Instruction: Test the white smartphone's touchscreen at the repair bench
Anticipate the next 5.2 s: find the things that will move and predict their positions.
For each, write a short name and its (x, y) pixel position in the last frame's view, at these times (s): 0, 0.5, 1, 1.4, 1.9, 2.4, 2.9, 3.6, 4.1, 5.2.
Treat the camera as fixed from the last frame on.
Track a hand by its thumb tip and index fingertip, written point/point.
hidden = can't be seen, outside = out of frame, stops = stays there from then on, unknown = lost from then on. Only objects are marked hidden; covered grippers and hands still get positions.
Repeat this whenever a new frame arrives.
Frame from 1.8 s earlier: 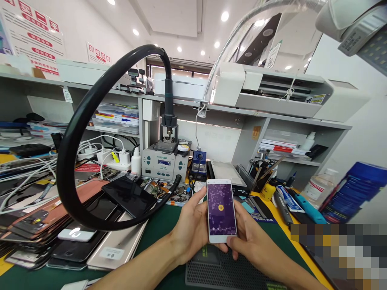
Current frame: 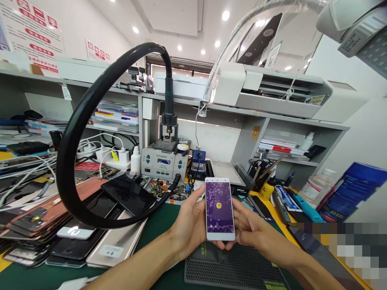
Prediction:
left hand: (204, 186)/(229, 201) (205, 186)/(229, 201) (205, 185)/(230, 201) (205, 185)/(229, 201) (206, 185)/(230, 201) (206, 187)/(230, 204) (208, 188)/(234, 208) (208, 188)/(234, 207) (210, 190)/(237, 207) (210, 190)/(237, 210)
right hand: (233, 243)/(216, 197) (229, 238)/(215, 196) (228, 234)/(215, 196) (230, 240)/(216, 197) (227, 239)/(216, 196) (221, 232)/(215, 203) (217, 227)/(216, 202) (218, 220)/(217, 202) (215, 219)/(216, 205) (214, 225)/(219, 203)

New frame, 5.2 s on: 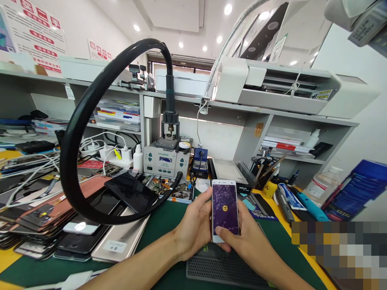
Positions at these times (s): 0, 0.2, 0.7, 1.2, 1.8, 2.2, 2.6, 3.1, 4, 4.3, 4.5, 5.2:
left hand: (211, 187)/(239, 208) (211, 187)/(239, 208) (209, 185)/(236, 202) (207, 184)/(236, 202) (205, 183)/(235, 202) (206, 183)/(235, 201) (205, 183)/(233, 201) (210, 185)/(242, 207) (212, 188)/(243, 207) stops
right hand: (215, 223)/(220, 201) (217, 224)/(220, 202) (222, 224)/(219, 198) (228, 223)/(219, 197) (230, 214)/(219, 198) (233, 203)/(219, 194) (241, 197)/(219, 207) (236, 208)/(218, 192) (239, 197)/(217, 210) (239, 197)/(216, 208) (239, 196)/(215, 206) (237, 196)/(217, 213)

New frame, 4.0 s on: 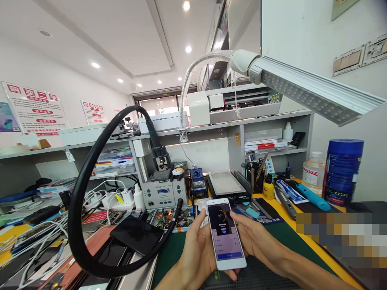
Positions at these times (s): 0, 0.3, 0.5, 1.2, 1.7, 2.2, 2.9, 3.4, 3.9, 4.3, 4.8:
right hand: (228, 210)/(214, 229) (229, 210)/(213, 228) (228, 210)/(213, 225) (228, 210)/(215, 233) (228, 212)/(218, 234) (235, 247)/(217, 226) (236, 247)/(219, 227) (236, 240)/(216, 218) (235, 241)/(216, 220) (233, 239)/(216, 219) (232, 240)/(216, 223)

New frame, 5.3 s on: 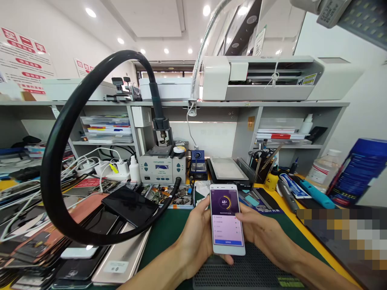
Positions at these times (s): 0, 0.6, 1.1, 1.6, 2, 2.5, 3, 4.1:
right hand: (235, 210)/(218, 201) (237, 192)/(216, 198) (237, 192)/(215, 198) (237, 194)/(215, 202) (234, 195)/(214, 202) (232, 206)/(216, 200) (228, 231)/(215, 202) (239, 240)/(215, 201)

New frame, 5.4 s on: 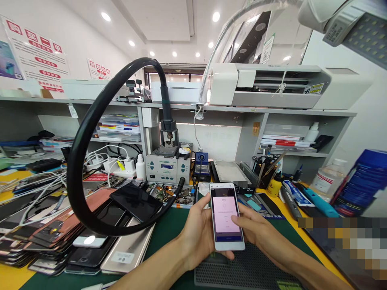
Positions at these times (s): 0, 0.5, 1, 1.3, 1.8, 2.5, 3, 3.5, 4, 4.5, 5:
right hand: (230, 212)/(218, 201) (232, 210)/(219, 202) (232, 233)/(218, 206) (237, 242)/(216, 204) (238, 241)/(217, 202) (232, 209)/(219, 204) (231, 205)/(219, 205) (229, 215)/(218, 207) (234, 227)/(218, 207) (229, 211)/(219, 205) (232, 222)/(220, 208)

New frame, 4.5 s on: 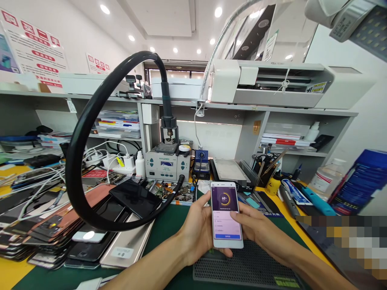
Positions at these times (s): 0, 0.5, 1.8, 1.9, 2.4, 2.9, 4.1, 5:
right hand: (228, 208)/(219, 202) (231, 219)/(219, 205) (236, 197)/(219, 203) (236, 197)/(219, 202) (235, 196)/(219, 203) (237, 194)/(220, 201) (237, 193)/(217, 204) (238, 193)/(214, 209)

